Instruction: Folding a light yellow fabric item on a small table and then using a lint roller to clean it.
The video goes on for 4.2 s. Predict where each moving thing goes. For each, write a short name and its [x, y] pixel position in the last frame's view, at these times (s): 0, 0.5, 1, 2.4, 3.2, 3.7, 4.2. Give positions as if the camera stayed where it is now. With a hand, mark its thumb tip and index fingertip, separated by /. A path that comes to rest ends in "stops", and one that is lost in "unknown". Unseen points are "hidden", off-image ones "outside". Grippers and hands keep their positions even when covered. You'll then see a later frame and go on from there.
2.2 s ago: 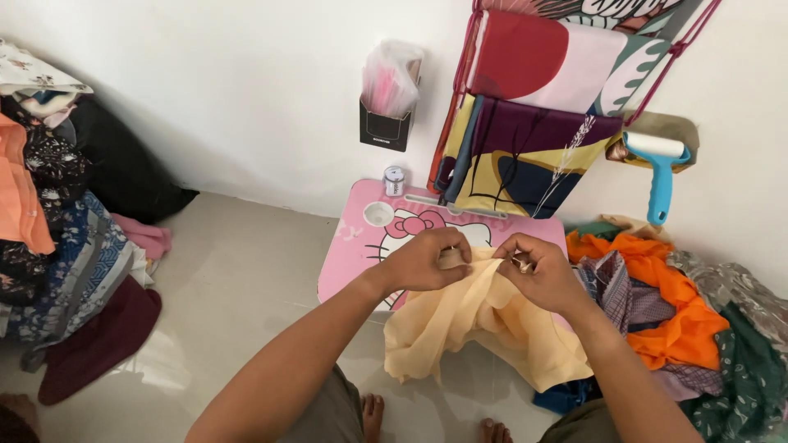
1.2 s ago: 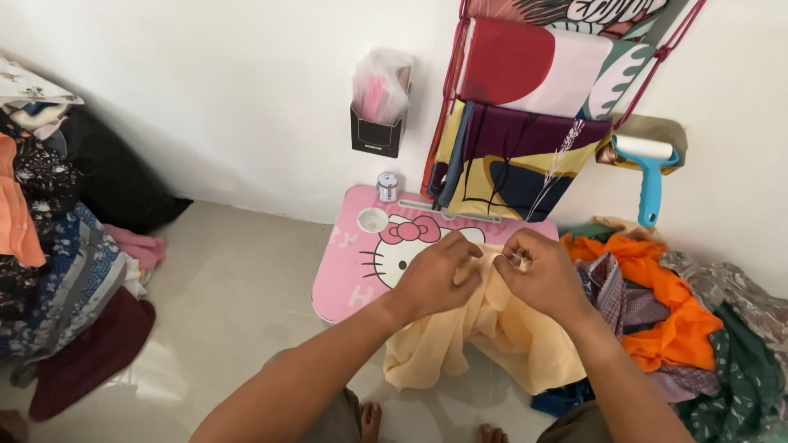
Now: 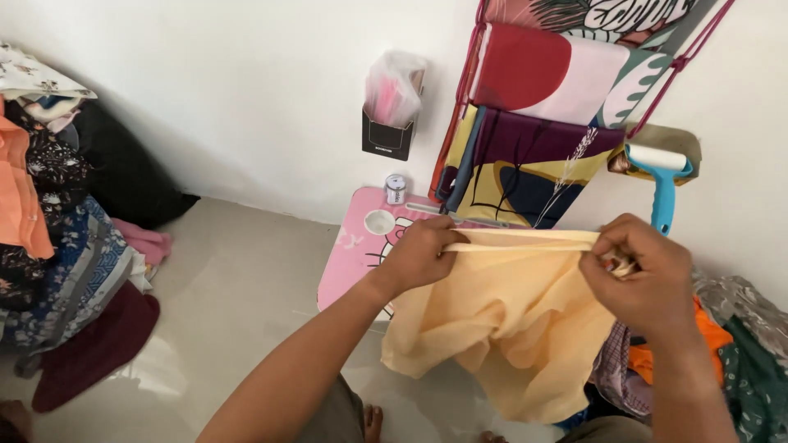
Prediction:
light yellow fabric: [505, 310] [503, 311] [509, 303] [500, 301] [503, 303] [496, 315] [471, 329]
left hand: [447, 253]/[464, 245] [440, 261]/[441, 253] [432, 235]/[430, 227] [416, 227]/[417, 224] [415, 222]/[424, 213] [434, 236]/[439, 229] [466, 266]/[475, 250]
right hand: [589, 260]/[599, 257] [598, 258]/[610, 252] [620, 250]/[635, 249] [612, 250]/[619, 251] [616, 262]/[621, 258] [572, 271]/[582, 250] [469, 269]/[471, 243]

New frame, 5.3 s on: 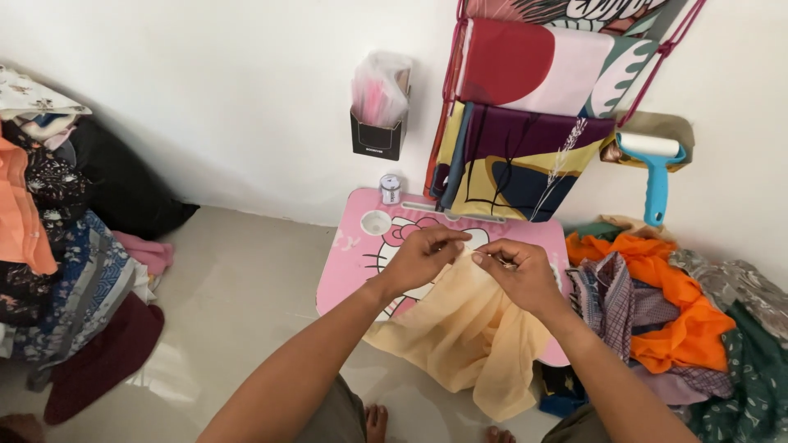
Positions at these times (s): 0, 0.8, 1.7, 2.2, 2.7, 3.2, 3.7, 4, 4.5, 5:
light yellow fabric: [470, 326] [482, 336] [473, 329] [467, 333] [466, 338] [470, 342] [469, 345] [466, 341] [469, 338] [476, 338]
left hand: [458, 248]/[468, 237] [467, 270]/[476, 238] [463, 256]/[465, 237] [446, 259]/[453, 251] [453, 267]/[460, 259] [461, 279]/[468, 271] [473, 288]/[473, 275] [471, 291]/[475, 289] [469, 278]/[468, 271] [466, 270]/[472, 264]
right hand: [477, 259]/[476, 258] [479, 255]/[479, 249] [480, 255]/[486, 245] [513, 259]/[510, 241] [493, 267]/[503, 242] [482, 272]/[495, 246] [472, 277]/[479, 252] [477, 282]/[474, 259] [484, 277]/[493, 261] [494, 269]/[495, 260]

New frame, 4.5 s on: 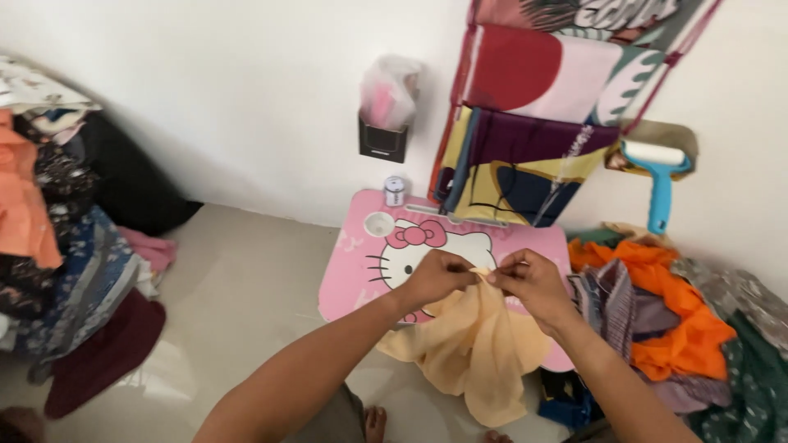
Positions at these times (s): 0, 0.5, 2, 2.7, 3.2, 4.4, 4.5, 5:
light yellow fabric: [474, 342] [482, 343] [486, 352] [483, 352] [474, 353] [503, 320] [502, 324] [481, 363]
left hand: [475, 281]/[474, 275] [472, 274]/[479, 267] [485, 288]/[487, 272] [493, 281]/[492, 269] [486, 314]/[480, 318] [416, 285]/[421, 255] [437, 276]/[440, 250] [524, 310]/[542, 289]
right hand: [490, 281]/[500, 265] [501, 273]/[502, 265] [492, 279]/[493, 274] [495, 268]/[494, 265] [559, 260]/[559, 253] [616, 232]/[620, 226] [595, 234]/[599, 228] [516, 269]/[515, 261]

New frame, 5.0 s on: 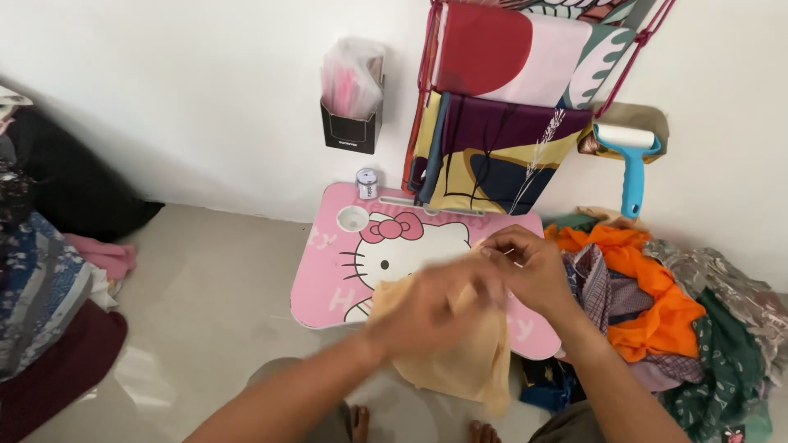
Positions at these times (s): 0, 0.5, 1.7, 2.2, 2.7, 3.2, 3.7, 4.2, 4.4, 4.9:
light yellow fabric: [456, 351] [450, 312] [448, 340] [454, 334] [493, 321] [513, 328] [486, 306] [478, 292] [474, 291] [462, 288]
left hand: [493, 296]/[510, 274] [471, 424]/[495, 408] [479, 280]/[481, 278] [479, 290]/[478, 287] [451, 338]/[444, 332] [404, 363]/[399, 346] [371, 252]/[360, 264] [355, 239]/[352, 233] [329, 218]/[334, 204] [312, 214]/[319, 208]
right hand: [486, 253]/[484, 246] [494, 246]/[494, 241] [495, 262]/[495, 255] [522, 250]/[522, 244] [612, 216]/[617, 208] [680, 202]/[681, 198] [680, 211]/[681, 208] [669, 204]/[671, 200] [667, 203]/[670, 197] [644, 214]/[647, 206]

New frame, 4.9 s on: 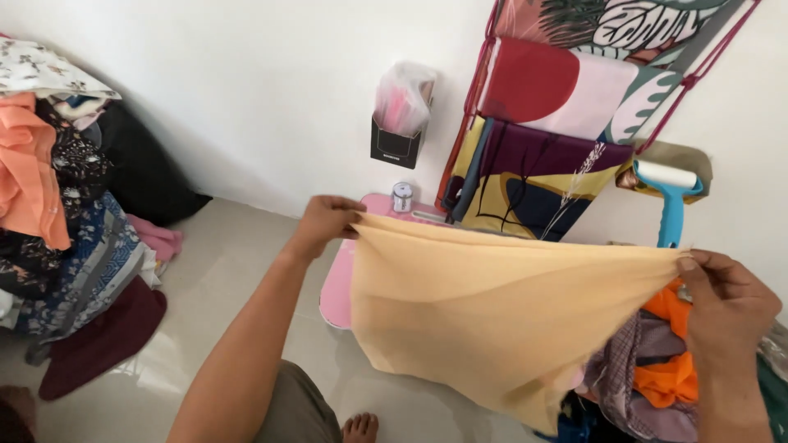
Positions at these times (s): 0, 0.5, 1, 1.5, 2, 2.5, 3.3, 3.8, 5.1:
light yellow fabric: [490, 310] [487, 321] [473, 313] [482, 300] [489, 312] [474, 290] [473, 305] [460, 328] [460, 258]
left hand: [355, 218]/[362, 214] [311, 212]/[327, 206] [319, 208]/[324, 203] [312, 213]/[325, 206] [337, 217]/[330, 213] [328, 183]/[327, 180] [315, 217]/[318, 201] [313, 256]/[307, 258] [366, 180]/[350, 153]
right hand: [689, 264]/[693, 256] [757, 290]/[755, 287] [694, 281]/[702, 273] [720, 283]/[733, 274] [708, 293]/[715, 279] [684, 281]/[685, 274] [721, 306]/[720, 295] [643, 338]/[645, 340] [636, 222]/[641, 218]

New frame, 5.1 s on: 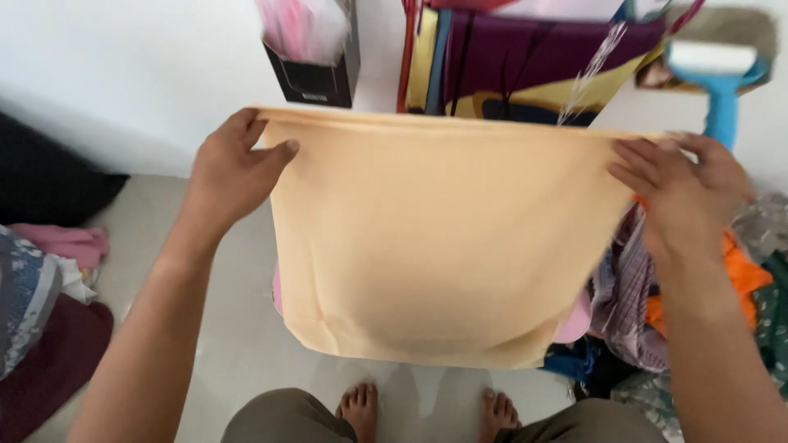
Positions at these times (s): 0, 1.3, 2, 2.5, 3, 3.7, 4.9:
light yellow fabric: [437, 234] [426, 257] [427, 257] [423, 259] [422, 261] [423, 279] [412, 269]
left hand: [286, 152]/[256, 114] [287, 305]/[286, 298] [268, 260]/[265, 262] [305, 320]/[294, 310] [334, 326]/[332, 285] [290, 325]/[304, 309] [303, 201]/[296, 200]
right hand: [668, 141]/[674, 133] [572, 312]/[572, 300] [594, 263]/[595, 259] [552, 329]/[550, 320] [499, 342]/[516, 292] [563, 343]/[540, 310] [523, 234]/[525, 227]

